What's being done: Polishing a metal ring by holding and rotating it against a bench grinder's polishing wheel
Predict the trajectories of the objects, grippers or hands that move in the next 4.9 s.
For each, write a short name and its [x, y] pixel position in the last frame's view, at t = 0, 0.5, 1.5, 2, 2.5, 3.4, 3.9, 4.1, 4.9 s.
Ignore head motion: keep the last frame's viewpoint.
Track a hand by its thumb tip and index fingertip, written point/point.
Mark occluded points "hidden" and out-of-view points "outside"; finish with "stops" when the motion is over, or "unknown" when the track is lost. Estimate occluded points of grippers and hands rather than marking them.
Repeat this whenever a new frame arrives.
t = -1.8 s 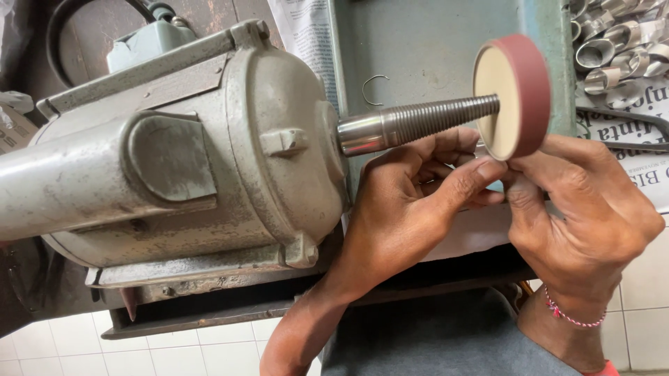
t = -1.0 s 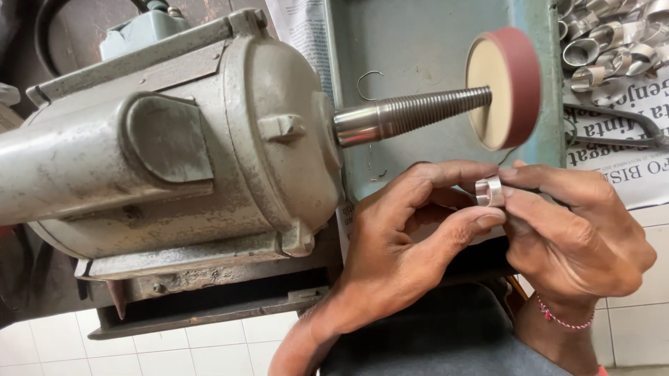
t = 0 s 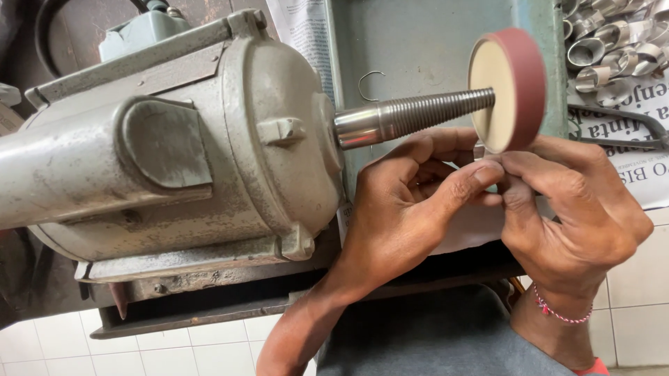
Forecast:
silver metal ring: [483, 151] [480, 147] [491, 191] [485, 222] [485, 233] [482, 215] [480, 177] [487, 168] [482, 155]
green plastic tray: [447, 89] [447, 89] [435, 88] [431, 116] stops
left hand: [488, 173]/[482, 139] [486, 166]/[478, 135] [440, 223]/[439, 213] [468, 259]/[464, 206] [482, 264]/[476, 218] [486, 246]/[473, 194] [488, 201]/[477, 167] [492, 192]/[479, 158] [492, 176]/[478, 150]
right hand: [516, 153]/[507, 153] [524, 151]/[507, 149] [511, 215]/[509, 194] [498, 241]/[504, 228] [494, 228]/[503, 242] [499, 239]/[498, 222] [503, 182]/[493, 182] [504, 173]/[503, 172] [514, 156]/[500, 159]

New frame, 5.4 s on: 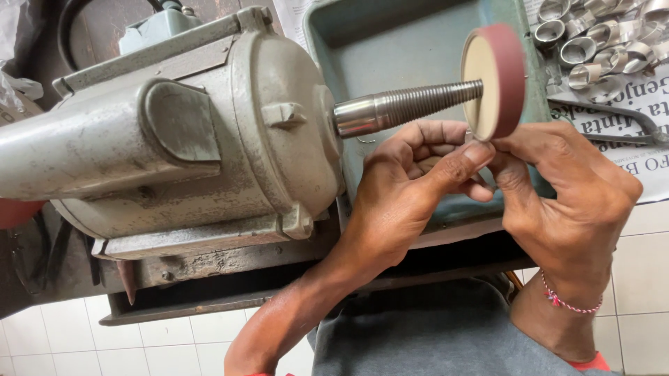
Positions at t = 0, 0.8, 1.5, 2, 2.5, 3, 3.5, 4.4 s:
silver metal ring: [474, 137] [482, 189] [477, 163] [477, 142] [475, 138] [473, 133] [478, 146] [474, 172]
left hand: [481, 151]/[474, 137] [488, 214]/[476, 173] [482, 189]/[474, 153] [483, 161]/[471, 134] [485, 153]/[476, 135] [479, 144]/[475, 137] [478, 166]/[470, 135] [485, 191]/[476, 157]
right hand: [502, 135]/[495, 137] [502, 189]/[497, 192] [504, 175]/[488, 166] [503, 146]/[493, 144] [504, 136]/[496, 142] [506, 132]/[495, 138] [495, 145]/[490, 145] [491, 173]/[488, 173]

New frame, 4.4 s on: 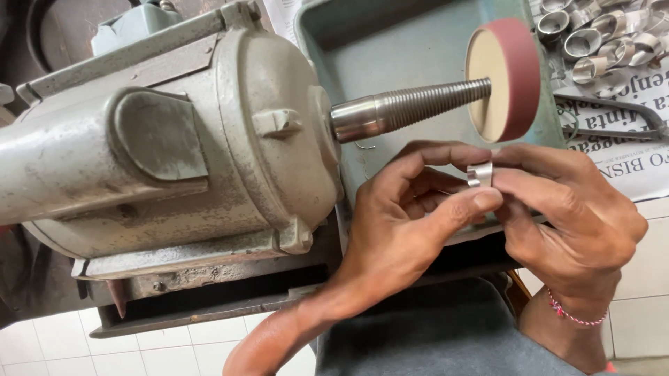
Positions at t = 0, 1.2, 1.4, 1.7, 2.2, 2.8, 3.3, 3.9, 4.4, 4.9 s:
silver metal ring: [480, 175] [484, 145] [481, 140] [479, 137] [481, 150] [484, 176] [506, 174] [512, 160] [509, 176] [509, 181]
left hand: [493, 197]/[481, 159] [492, 163]/[478, 133] [492, 158]/[477, 133] [490, 154]/[477, 130] [486, 171]/[479, 142] [476, 198]/[474, 165] [493, 202]/[487, 157] [503, 188]/[492, 160] [514, 205]/[496, 163] [521, 207]/[510, 161]
right hand: [497, 175]/[494, 176] [506, 144]/[503, 143] [505, 138]/[500, 145] [515, 135]/[505, 141] [499, 149]/[494, 146] [511, 199]/[496, 180] [533, 175]/[523, 181] [544, 171]/[533, 164] [526, 177]/[527, 174] [519, 186]/[526, 181]

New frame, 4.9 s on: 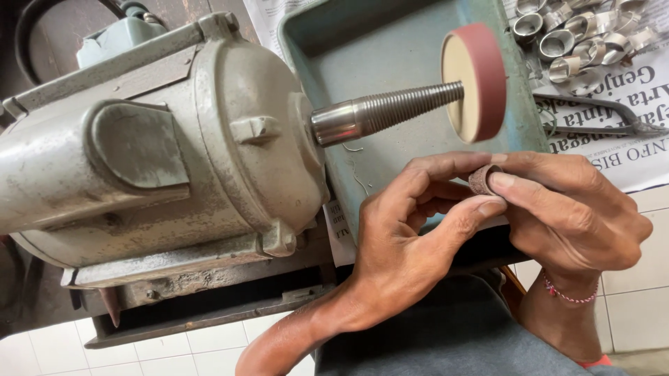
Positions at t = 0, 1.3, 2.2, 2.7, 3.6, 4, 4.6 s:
silver metal ring: [486, 181] [490, 159] [490, 145] [489, 143] [491, 158] [492, 164] [488, 151]
left hand: [496, 206]/[485, 162] [480, 187]/[468, 156] [478, 164]/[468, 147] [478, 163]/[470, 144] [462, 151]/[462, 126] [480, 198]/[472, 154] [473, 172]/[475, 148]
right hand: [497, 186]/[503, 181] [508, 168]/[508, 152] [499, 146]/[513, 124] [500, 142]/[513, 124] [477, 130]/[493, 115] [503, 170]/[516, 155] [504, 157]/[514, 143]

